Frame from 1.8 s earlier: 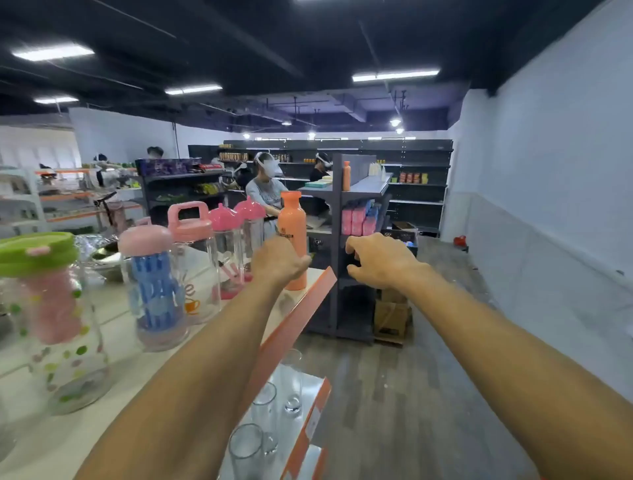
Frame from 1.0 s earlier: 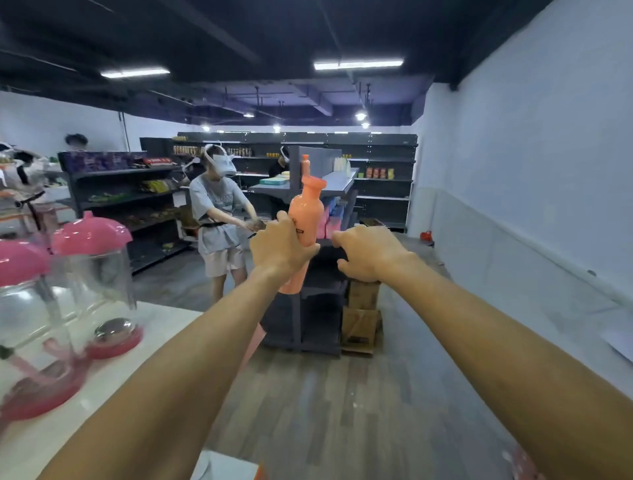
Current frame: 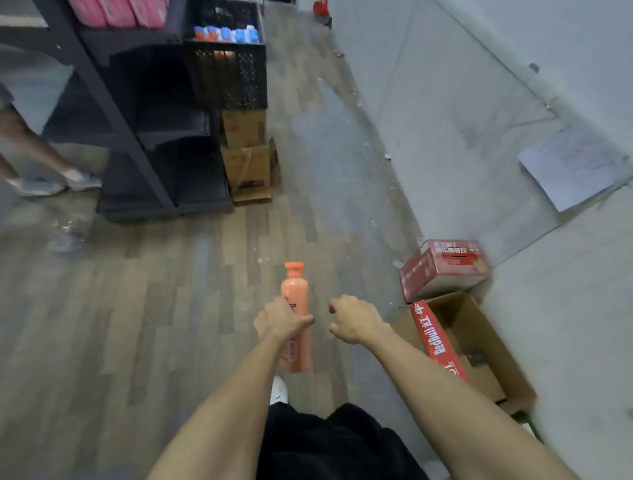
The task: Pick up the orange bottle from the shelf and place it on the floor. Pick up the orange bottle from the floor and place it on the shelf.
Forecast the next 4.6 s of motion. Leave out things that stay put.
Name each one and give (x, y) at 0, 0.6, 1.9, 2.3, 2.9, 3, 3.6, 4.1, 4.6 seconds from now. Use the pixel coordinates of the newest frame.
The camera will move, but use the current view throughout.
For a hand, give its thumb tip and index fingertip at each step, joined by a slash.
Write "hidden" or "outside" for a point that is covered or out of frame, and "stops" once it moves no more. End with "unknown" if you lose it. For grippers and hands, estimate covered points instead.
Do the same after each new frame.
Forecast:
orange shampoo bottle: (295, 318) (287, 230) (288, 89) (308, 68) outside outside outside outside outside
left hand: (315, 317)/(292, 314) (299, 229)/(281, 227) (297, 87)/(281, 88) (316, 64)/(301, 69) outside outside outside outside outside
right hand: (331, 322)/(334, 308) (323, 228)/(323, 223) (305, 99)/(305, 101) (327, 75)/(325, 79) outside outside outside outside outside

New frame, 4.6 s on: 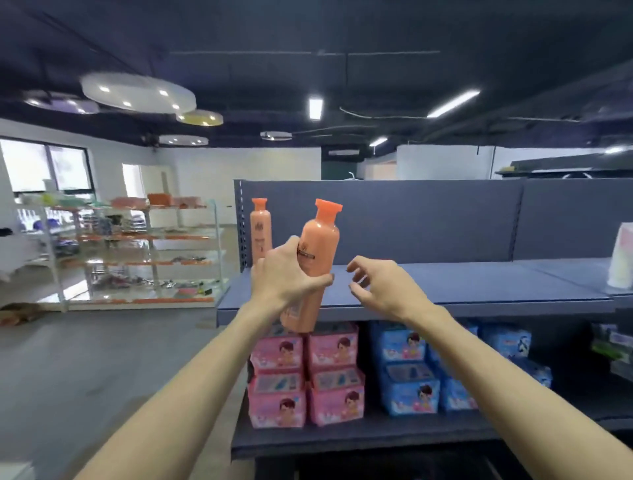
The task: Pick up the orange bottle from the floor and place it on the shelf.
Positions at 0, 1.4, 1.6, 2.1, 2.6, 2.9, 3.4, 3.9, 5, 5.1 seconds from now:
orange shampoo bottle: (313, 267) (276, 253) (275, 253) (278, 252) (271, 249) (269, 250) (260, 247) (260, 242) stops
left hand: (333, 277)/(302, 262) (290, 256)/(262, 250) (291, 255)/(263, 253) (258, 268)/(252, 261) (219, 270)/(217, 263) (215, 269)/(214, 263) (226, 268)/(226, 257) (220, 272)/(220, 256) (212, 272)/(211, 258) (207, 275)/(207, 261)
right hand: (353, 284)/(350, 274) (306, 294)/(306, 282) (306, 291)/(305, 281) (271, 287)/(280, 260) (250, 283)/(270, 265) (251, 274)/(267, 262) (241, 270)/(268, 257) (241, 263)/(269, 251) (242, 256)/(267, 252) (242, 257)/(267, 252)

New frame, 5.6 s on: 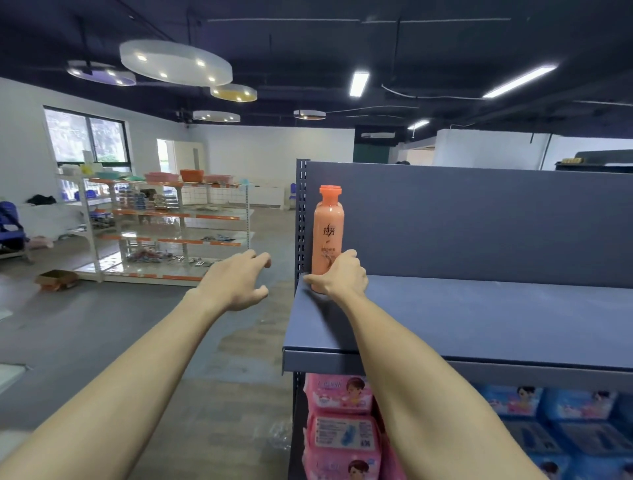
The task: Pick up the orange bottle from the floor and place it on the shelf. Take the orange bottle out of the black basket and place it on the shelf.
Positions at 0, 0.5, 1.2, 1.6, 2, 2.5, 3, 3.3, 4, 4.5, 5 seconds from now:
orange shampoo bottle: hidden hidden outside outside outside outside outside outside outside (585, 393) (475, 290)
left hand: (268, 281)/(269, 261) (323, 278)/(318, 261) (515, 391)/(503, 375) outside outside outside outside outside outside (448, 352)/(424, 352) (392, 259)/(379, 261)
right hand: (305, 278)/(343, 263) (373, 297)/(395, 268) (546, 417)/(569, 390) outside outside outside outside outside outside (548, 327)/(549, 322) (447, 242)/(486, 247)

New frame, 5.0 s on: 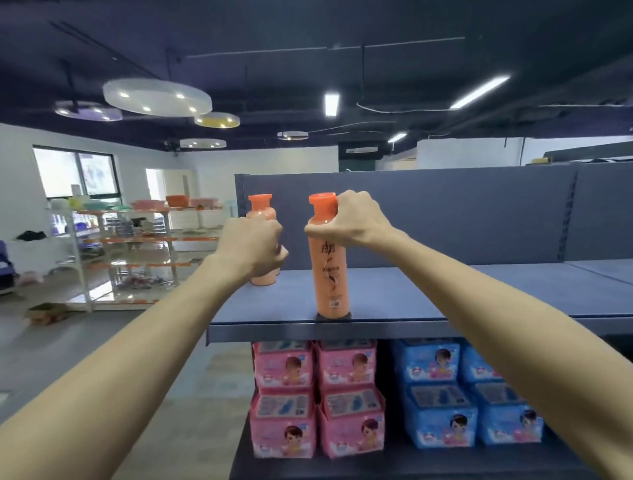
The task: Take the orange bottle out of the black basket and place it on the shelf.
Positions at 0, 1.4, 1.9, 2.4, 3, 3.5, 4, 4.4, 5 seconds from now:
orange shampoo bottle: (328, 257) (242, 246) (244, 245) (251, 243) stops
left hand: (279, 243)/(266, 244) (220, 270)/(213, 269) (229, 270)/(221, 270) (233, 276)/(222, 277) (303, 347)/(293, 340) outside/(338, 465) outside outside outside
right hand: (311, 224)/(341, 226) (238, 277)/(264, 257) (240, 277)/(265, 256) (270, 282)/(287, 272) (345, 345)/(361, 330) outside/(390, 465) outside outside outside

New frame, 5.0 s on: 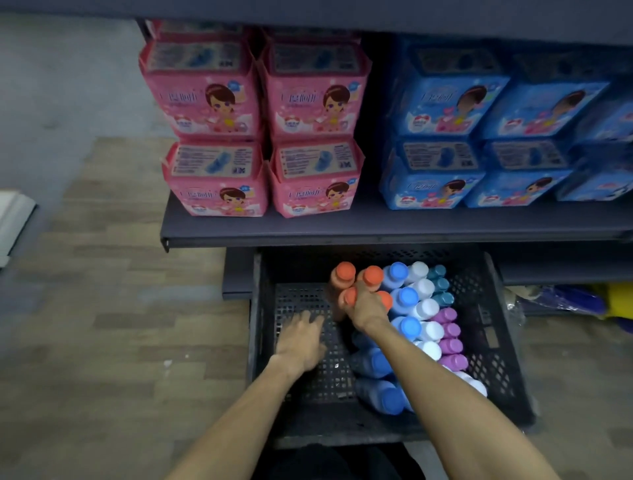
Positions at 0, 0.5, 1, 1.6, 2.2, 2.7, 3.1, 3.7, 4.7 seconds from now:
orange shampoo bottle: (345, 304) (344, 304) (334, 282) (325, 206) hidden hidden outside outside outside
left hand: (323, 344)/(319, 316) (318, 342)/(315, 314) (311, 289)/(315, 256) (295, 214)/(299, 179) unknown
right hand: (347, 294)/(353, 285) (346, 305)/(353, 285) (330, 267)/(354, 263) (310, 188)/(362, 163) unknown

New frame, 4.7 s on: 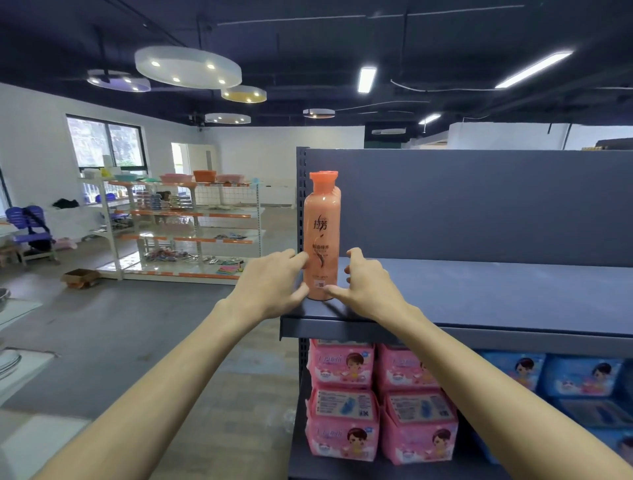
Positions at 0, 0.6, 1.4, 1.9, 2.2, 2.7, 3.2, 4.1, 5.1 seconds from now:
orange shampoo bottle: outside outside outside outside outside outside outside (486, 308) (432, 245)
left hand: (310, 276)/(306, 264) (410, 283)/(405, 269) outside/(485, 478) outside outside outside outside (443, 306)/(438, 305) (397, 277)/(402, 254)
right hand: (322, 287)/(347, 263) (427, 301)/(443, 274) outside outside outside outside outside (480, 275)/(486, 266) (424, 296)/(436, 261)

